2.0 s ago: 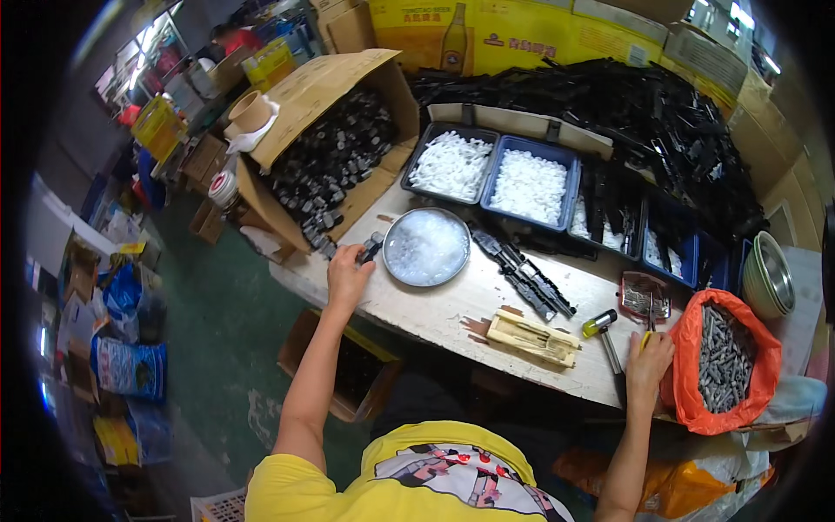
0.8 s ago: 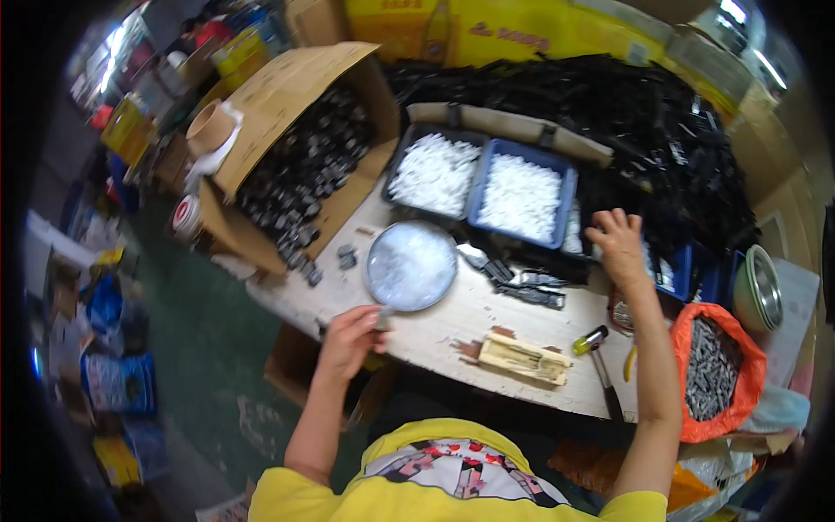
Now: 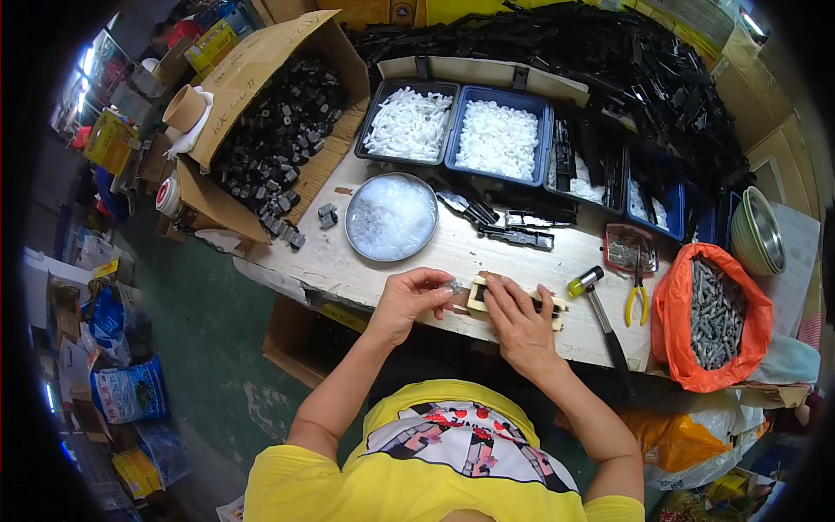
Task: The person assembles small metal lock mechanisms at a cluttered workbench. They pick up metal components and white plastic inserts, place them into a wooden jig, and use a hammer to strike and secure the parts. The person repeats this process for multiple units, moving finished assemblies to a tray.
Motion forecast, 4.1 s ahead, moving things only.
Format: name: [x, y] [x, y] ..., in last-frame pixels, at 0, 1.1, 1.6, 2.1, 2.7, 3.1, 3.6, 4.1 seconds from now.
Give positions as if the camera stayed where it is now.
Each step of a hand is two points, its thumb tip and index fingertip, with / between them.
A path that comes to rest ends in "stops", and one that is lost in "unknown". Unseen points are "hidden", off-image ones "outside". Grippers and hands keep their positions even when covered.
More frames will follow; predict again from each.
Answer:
small grey block: [451, 286] [489, 294] stops
small white plastic insert: hidden hidden hidden [488, 132] [497, 185] [502, 226] [507, 283] [505, 295]
left hand: [448, 292]/[452, 281] [489, 292]/[482, 288] [500, 158]/[491, 145] [494, 139]/[497, 131] [486, 220]/[502, 212] [486, 242]/[493, 254] [501, 284]/[509, 274] [500, 295]/[508, 281]
right hand: [501, 323]/[491, 297] [521, 297]/[520, 288] [618, 246]/[618, 244] [621, 249]/[621, 246] [624, 250]/[628, 248] [621, 247]/[624, 247] [534, 281]/[540, 275] [514, 291]/[522, 285]

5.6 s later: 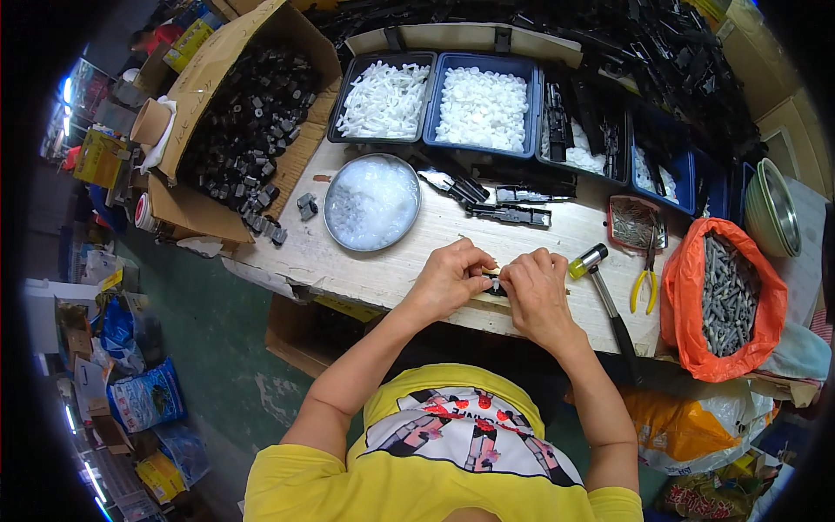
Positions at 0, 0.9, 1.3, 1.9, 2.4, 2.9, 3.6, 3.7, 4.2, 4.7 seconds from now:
black plastic housing: [498, 284] [509, 285] [523, 291] [523, 291] [523, 291] [523, 291] [523, 291] [523, 291] [505, 286] [507, 285]
small white plastic insert: hidden hidden hidden hidden [482, 192] [515, 274] [514, 294] [515, 282] [497, 284] [499, 284]
left hand: [489, 285]/[491, 268] [490, 286]/[487, 268] [492, 201]/[496, 194] [491, 197]/[496, 188] [480, 184]/[480, 179] [510, 281]/[520, 267] [510, 293]/[513, 290] [506, 283]/[510, 281] [492, 297]/[498, 270] [498, 302]/[503, 277]
right hand: [508, 284]/[508, 278] [515, 285]/[518, 281] [633, 235]/[635, 229] [633, 229]/[629, 226] [625, 230]/[624, 225] [582, 257]/[584, 256] [532, 299]/[522, 285] [530, 290]/[528, 276] [517, 299]/[518, 291] [518, 299]/[518, 292]

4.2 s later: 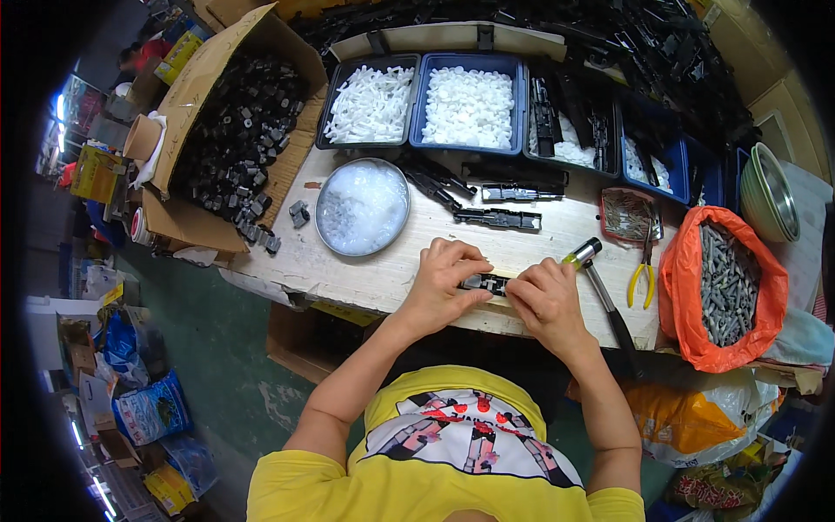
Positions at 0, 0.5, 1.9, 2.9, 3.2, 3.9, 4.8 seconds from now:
black plastic housing: [497, 284] [499, 284] [524, 292] [524, 292] [524, 292] [506, 287] [514, 290]
small white plastic insert: hidden hidden hidden [557, 261] [544, 268] [504, 286] hidden
left hand: [486, 297]/[490, 269] [493, 301]/[496, 276] [648, 149]/[647, 151] [540, 258]/[546, 248] [526, 265]/[533, 256] [496, 295]/[496, 289] [503, 295]/[506, 282]
right hand: [512, 297]/[512, 290] [512, 297]/[512, 290] [618, 227]/[620, 227] [564, 247]/[558, 255] [545, 261]/[548, 258] [519, 293]/[520, 290] [634, 273]/[635, 268]

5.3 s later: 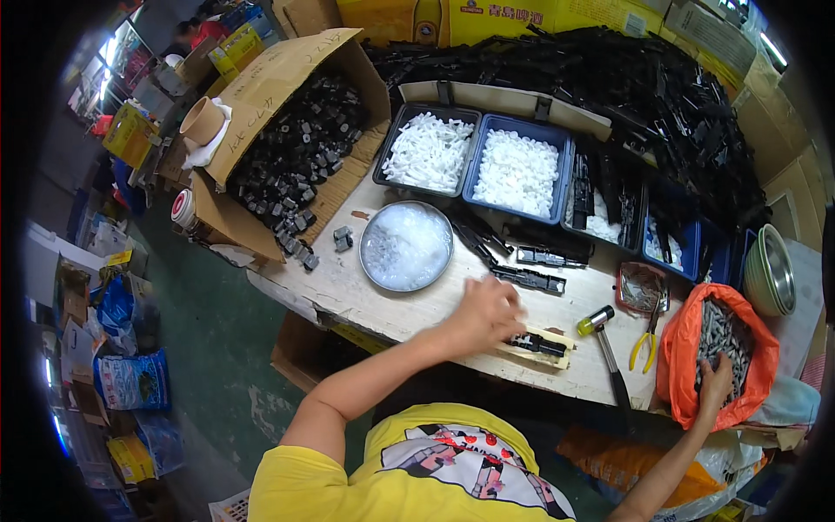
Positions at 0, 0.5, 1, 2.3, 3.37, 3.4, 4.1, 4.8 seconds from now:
long white plastic insert: hidden hidden [398, 157] [487, 305] hidden hidden hidden hidden
grey plastic rod: hidden hidden hidden [531, 328] [554, 348] [555, 348] [545, 345] [545, 347]
left hand: [517, 327]/[515, 317] [457, 161]/[449, 156] [401, 163]/[405, 164] [485, 308]/[488, 302] [515, 343]/[522, 322] [516, 346]/[525, 325] [520, 348]/[527, 326] [516, 349]/[526, 344]
right hand: [706, 363]/[717, 355] [720, 355]/[721, 357] [734, 363]/[739, 358] [536, 340]/[541, 328] [571, 356]/[571, 357] [573, 356]/[573, 358] [558, 349]/[560, 352] [554, 353]/[568, 356]

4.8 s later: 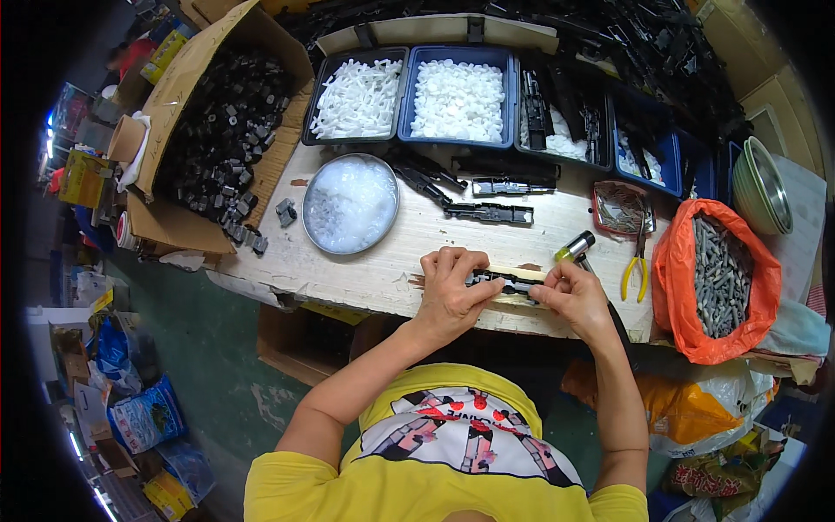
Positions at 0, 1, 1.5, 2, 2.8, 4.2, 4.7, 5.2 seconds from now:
yellow-tipped hammer: [591, 273] [591, 273] [591, 273] [591, 273] [594, 283] [573, 327] [550, 299] [536, 290]
black plastic housing: [509, 283] [509, 283] [517, 292] [514, 287] [507, 288] [509, 283] [496, 283] [485, 285]
black plastic cover: [491, 213] [493, 214] [532, 249] [512, 278] [505, 281] [508, 276] [494, 278] [485, 279]
left hand: [491, 294]/[501, 286] [492, 294]/[499, 281] [502, 290]/[509, 249] [465, 292]/[486, 266] [457, 292]/[491, 280] [464, 294]/[502, 279] [461, 286]/[481, 241] [446, 300]/[428, 243]
right hand: [535, 292]/[551, 294] [515, 223]/[508, 212] [522, 277]/[513, 256] [581, 284]/[576, 272] [585, 287]/[587, 275] [548, 318]/[555, 305] [518, 286]/[525, 278] [496, 273]/[505, 269]

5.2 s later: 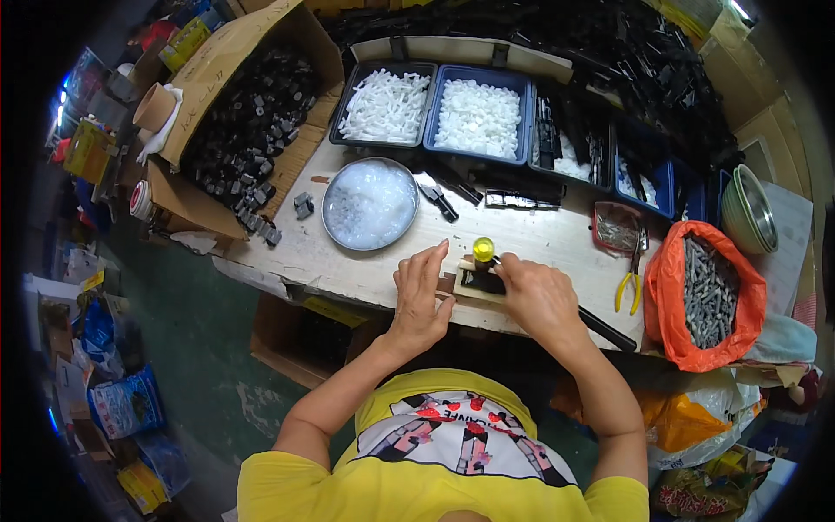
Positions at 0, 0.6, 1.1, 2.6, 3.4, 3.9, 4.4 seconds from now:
yellow-handled pliers: [633, 273] [635, 267] [570, 293] [628, 272] stops
yellow-tipped hammer: [541, 290] [592, 287] stops
black plastic housing: [493, 284] [518, 251] [464, 291] [302, 208] hidden hidden hidden
black plastic cover: [493, 279] [518, 247] [464, 287] [302, 205] hidden hidden hidden
black plastic housing: hidden hidden hidden hidden [554, 131] [508, 282] [496, 280]
small grey block: hidden hidden hidden hidden [278, 212] [416, 270] [471, 272]
left hand: [454, 297]/[444, 240] [509, 267]/[527, 237] [484, 270]/[491, 256] [313, 215]/[304, 202] [287, 215]/[283, 204] [408, 266]/[407, 257] [473, 271]/[468, 265]
right hand: [504, 273]/[512, 271] [626, 282]/[637, 278] [560, 302]/[569, 300] [619, 282]/[629, 285] [567, 143]/[557, 134] [523, 302]/[509, 275] [502, 283]/[496, 267]

